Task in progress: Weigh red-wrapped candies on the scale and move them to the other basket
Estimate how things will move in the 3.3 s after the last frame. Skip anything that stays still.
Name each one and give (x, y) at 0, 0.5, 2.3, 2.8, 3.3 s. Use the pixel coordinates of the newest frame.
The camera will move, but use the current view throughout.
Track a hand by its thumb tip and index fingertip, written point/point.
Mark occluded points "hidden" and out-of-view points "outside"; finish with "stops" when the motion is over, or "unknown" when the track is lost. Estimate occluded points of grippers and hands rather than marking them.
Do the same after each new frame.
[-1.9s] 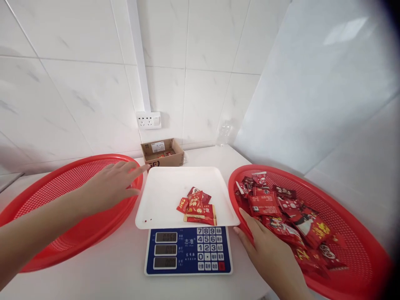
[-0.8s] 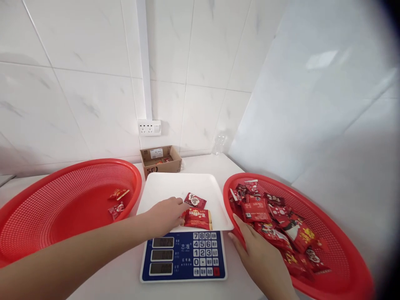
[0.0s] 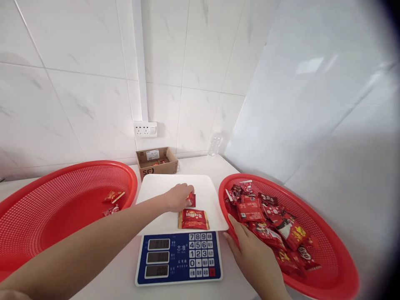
large red packet with gold edges: (194, 219) (202, 222) hidden hidden hidden
large red packet with yellow and white print: hidden hidden hidden (268, 202) (186, 193)
left hand: (194, 202)/(194, 194) (210, 234)/(204, 218) unknown
right hand: (229, 231)/(228, 217) (229, 232)/(228, 217) (278, 212)/(279, 207) (271, 195)/(271, 191) (191, 186)/(193, 181)

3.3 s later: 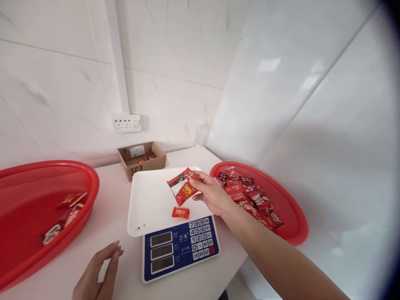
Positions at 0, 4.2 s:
large red packet with yellow and white print: (184, 186) (170, 195)
left hand: (116, 258)/(114, 247) (186, 263)/(171, 222)
right hand: (189, 178)/(189, 173) (208, 227)/(207, 209)

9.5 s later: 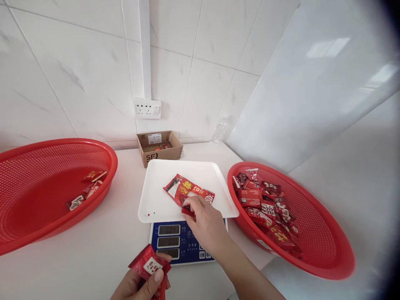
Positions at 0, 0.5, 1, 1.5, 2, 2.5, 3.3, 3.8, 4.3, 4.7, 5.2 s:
red candy with white label: hidden (171, 280) (196, 190) (194, 195) stops
small red candy with gold lettering: hidden hidden (168, 296) outside outside outside outside outside outside stops
right hand: (189, 211)/(184, 206) (169, 297)/(158, 274) (208, 197)/(201, 196) (214, 268)/(207, 262) outside/(165, 298) outside/(178, 296) outside outside outside outside outside

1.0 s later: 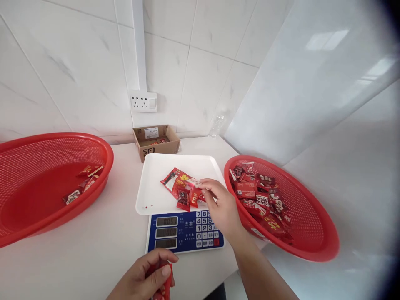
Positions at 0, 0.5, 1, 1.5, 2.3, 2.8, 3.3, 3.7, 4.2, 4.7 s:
small red candy with gold lettering: (166, 282) (153, 294) outside outside outside outside outside outside outside outside
dark red glossy candy: hidden outside outside outside outside outside outside outside outside (198, 293)
left hand: (170, 260)/(174, 262) (162, 286)/(164, 271) (173, 299)/(179, 298) outside outside/(186, 297) outside outside outside outside outside/(170, 290)
right hand: (205, 190)/(198, 188) (210, 256)/(204, 250) outside/(163, 284) outside/(176, 281) outside outside outside outside outside outside/(183, 257)

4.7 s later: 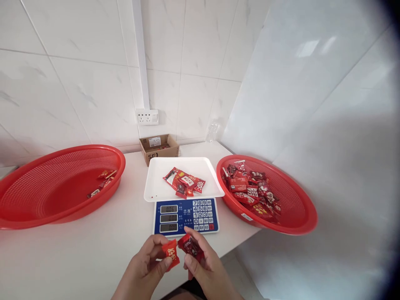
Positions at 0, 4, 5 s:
dark red candy with black picture: (181, 190) (181, 190) (165, 188)
dark red glossy candy: (191, 247) (250, 185) hidden
left hand: (172, 251)/(171, 245) (127, 198)/(127, 185) (167, 173)/(169, 174)
right hand: (187, 256)/(181, 229) (245, 183)/(245, 175) (190, 182)/(183, 177)

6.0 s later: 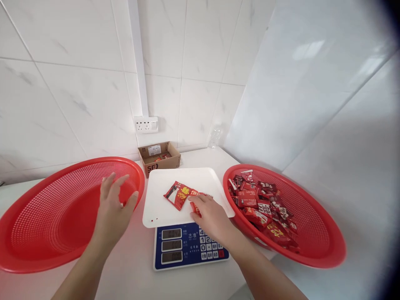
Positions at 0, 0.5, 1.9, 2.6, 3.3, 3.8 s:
large red packet with yellow and white print: (177, 195) (181, 192) (175, 207) (181, 215) (177, 210) (128, 192)
small orange-red candy: (194, 208) (199, 202) hidden (176, 201) (180, 200) hidden
dark red candy with black picture: (132, 212) (99, 217) (99, 217) (99, 217) (99, 217) hidden
red candy with white label: (144, 200) (119, 209) (119, 209) (119, 209) (119, 209) hidden
red candy with white pattern: (208, 197) hidden (174, 188) (172, 191) (170, 194) (116, 183)
left hand: (137, 190)/(130, 177) (183, 202)/(181, 187) (171, 184)/(186, 190) (176, 190)/(189, 193) (173, 189)/(181, 190) (129, 183)/(134, 181)
right hand: (195, 212)/(187, 199) (195, 204)/(193, 189) (182, 197)/(171, 195) (179, 186)/(174, 171) (182, 186)/(184, 165) (213, 190)/(212, 169)

